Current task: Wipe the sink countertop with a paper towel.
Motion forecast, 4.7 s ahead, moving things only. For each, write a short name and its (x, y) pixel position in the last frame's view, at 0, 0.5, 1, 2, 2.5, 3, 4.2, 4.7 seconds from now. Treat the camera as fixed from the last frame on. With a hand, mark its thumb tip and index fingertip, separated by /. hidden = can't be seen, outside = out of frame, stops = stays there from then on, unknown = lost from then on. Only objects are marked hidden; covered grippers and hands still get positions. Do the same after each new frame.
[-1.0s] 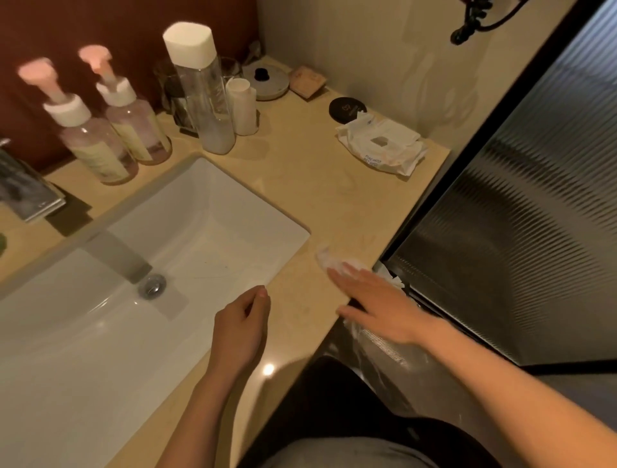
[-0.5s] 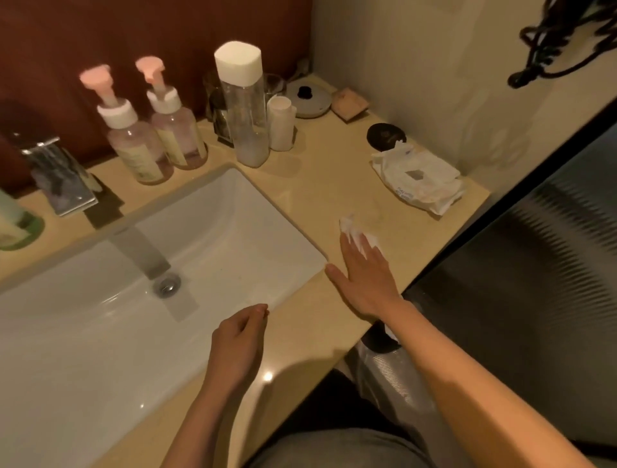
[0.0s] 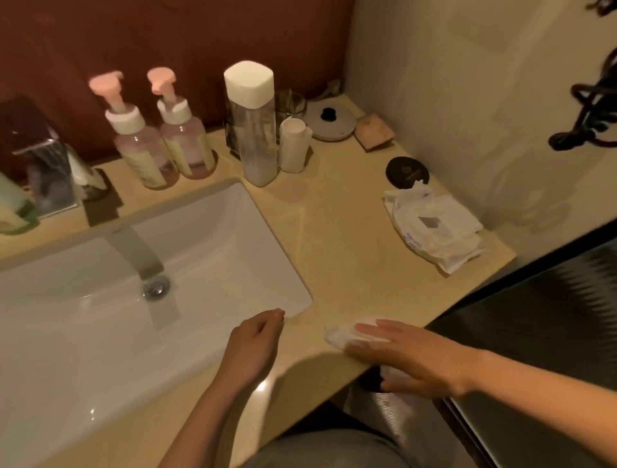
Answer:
white paper towel: (359, 338) (303, 209) (398, 323) (379, 281) (414, 303) (334, 458) (457, 411) (451, 354)
left hand: (278, 308)/(284, 325) (275, 311)/(277, 325) (315, 290)/(313, 294) (305, 324)/(317, 319) (269, 372)/(268, 345) (316, 460)/(331, 404) (430, 367)/(445, 390) (404, 358)/(421, 371)
right hand: (374, 379)/(343, 341) (296, 231)/(288, 210) (406, 361)/(380, 319) (359, 312)/(361, 275) (379, 311)/(399, 286) (323, 448)/(320, 413) (453, 402)/(448, 399) (461, 349)/(448, 353)

